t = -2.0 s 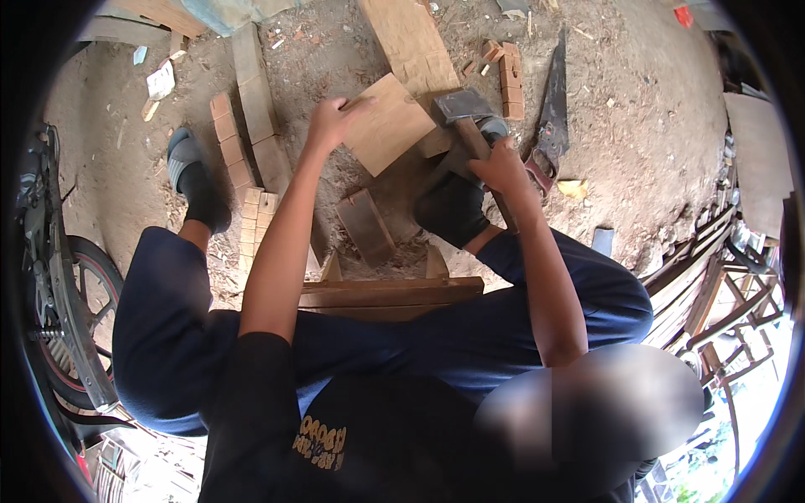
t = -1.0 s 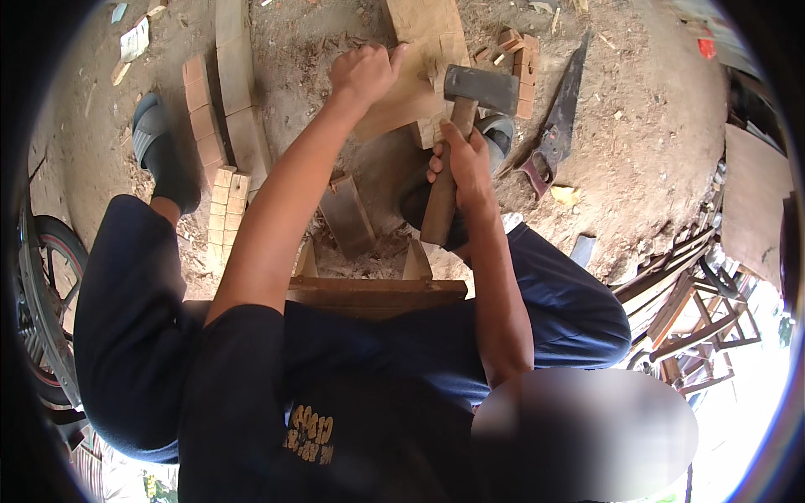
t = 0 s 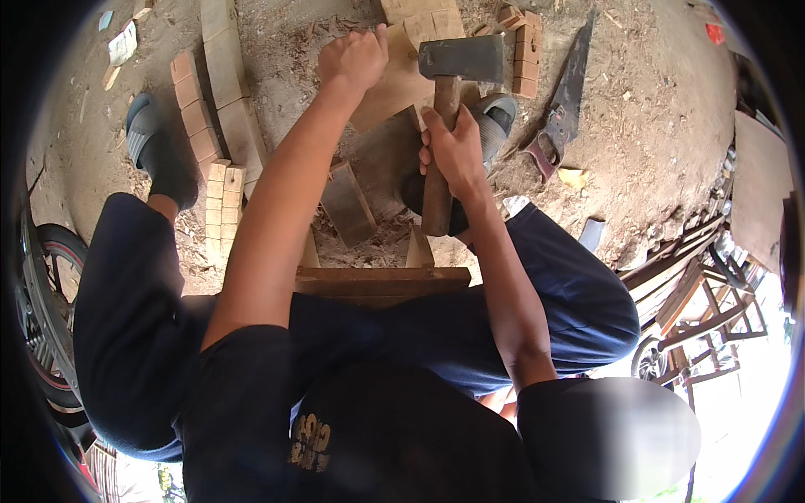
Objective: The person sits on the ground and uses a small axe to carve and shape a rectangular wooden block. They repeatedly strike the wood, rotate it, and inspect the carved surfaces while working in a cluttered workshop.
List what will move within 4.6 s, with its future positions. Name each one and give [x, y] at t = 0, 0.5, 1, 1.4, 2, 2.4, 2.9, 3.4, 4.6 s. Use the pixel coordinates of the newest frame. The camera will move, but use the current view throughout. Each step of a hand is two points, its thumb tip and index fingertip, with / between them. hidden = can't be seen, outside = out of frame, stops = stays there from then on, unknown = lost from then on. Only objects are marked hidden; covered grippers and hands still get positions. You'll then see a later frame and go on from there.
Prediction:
square wooden block: [390, 80] [393, 80] [394, 82] [389, 82] [378, 84] [377, 85] [376, 82] [376, 85] [333, 190]
small axe with wooden handle: [445, 116] [451, 109] [445, 110] [456, 106] [432, 113] [428, 115] [431, 115] [431, 108] hidden
left hand: [381, 28]/[366, 55] [380, 30]/[368, 54] [381, 28]/[368, 58] [381, 30]/[364, 57] [377, 29]/[354, 56] [374, 28]/[354, 57] [372, 39]/[353, 50] [373, 29]/[356, 52] [422, 46]/[464, 110]
right hand: [425, 111]/[433, 116] [435, 91]/[438, 98] [432, 96]/[437, 107] [440, 96]/[447, 105] [414, 112]/[425, 120] [411, 113]/[419, 119] [410, 112]/[420, 117] [419, 115]/[436, 113] [490, 195]/[469, 108]

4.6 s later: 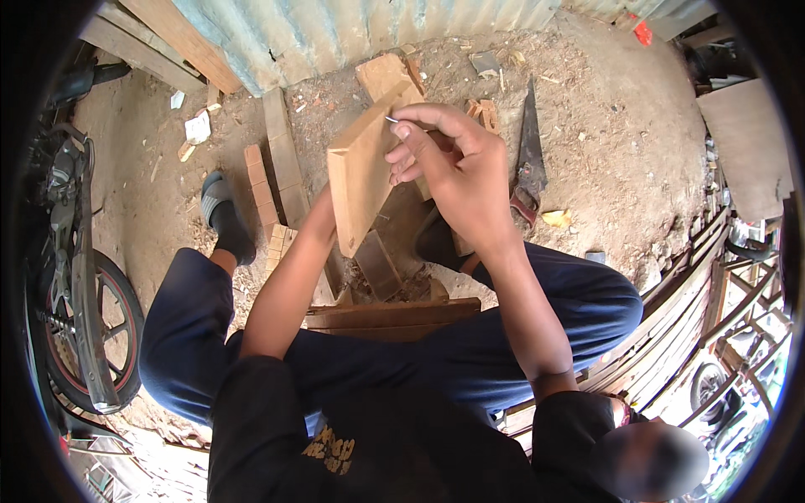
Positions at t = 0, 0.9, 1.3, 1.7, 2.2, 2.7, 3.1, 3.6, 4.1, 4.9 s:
square wooden block: [364, 163] [489, 332] [483, 313] [463, 306] [443, 295] [481, 299] [487, 301] [485, 267] [483, 239] [488, 243]
left hand: [386, 110]/[403, 127] [453, 389]/[539, 298] [459, 362]/[529, 299] [445, 366]/[533, 301] [438, 347]/[499, 302] [481, 366]/[508, 262] [498, 364]/[507, 266] [477, 343]/[506, 226] [484, 289]/[503, 187] [495, 284]/[507, 194]
right hand: [403, 131]/[395, 116] [514, 346]/[521, 348] [504, 343]/[494, 349] [486, 353]/[481, 347] [459, 345]/[456, 346] [500, 298]/[495, 211] [511, 285]/[462, 221] [504, 269]/[502, 266] [478, 290]/[500, 227] [474, 288]/[493, 245]

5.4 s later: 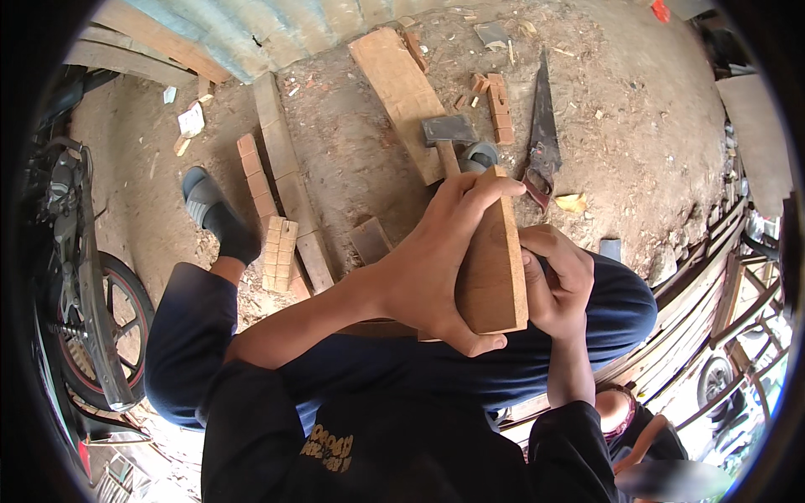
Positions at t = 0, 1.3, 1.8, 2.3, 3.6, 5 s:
square wooden block: [491, 264] [479, 292] [463, 298] [479, 291] [476, 305] [464, 326]
left hand: [492, 334]/[519, 184] [469, 377]/[520, 214] [454, 355]/[520, 210] [469, 360]/[517, 236] [453, 386]/[520, 248] [448, 365]/[517, 326]
right hand: [512, 250]/[509, 238] [511, 271]/[514, 265] [503, 277]/[513, 281] [500, 289]/[509, 282] [509, 301]/[501, 326] [496, 358]/[500, 354]

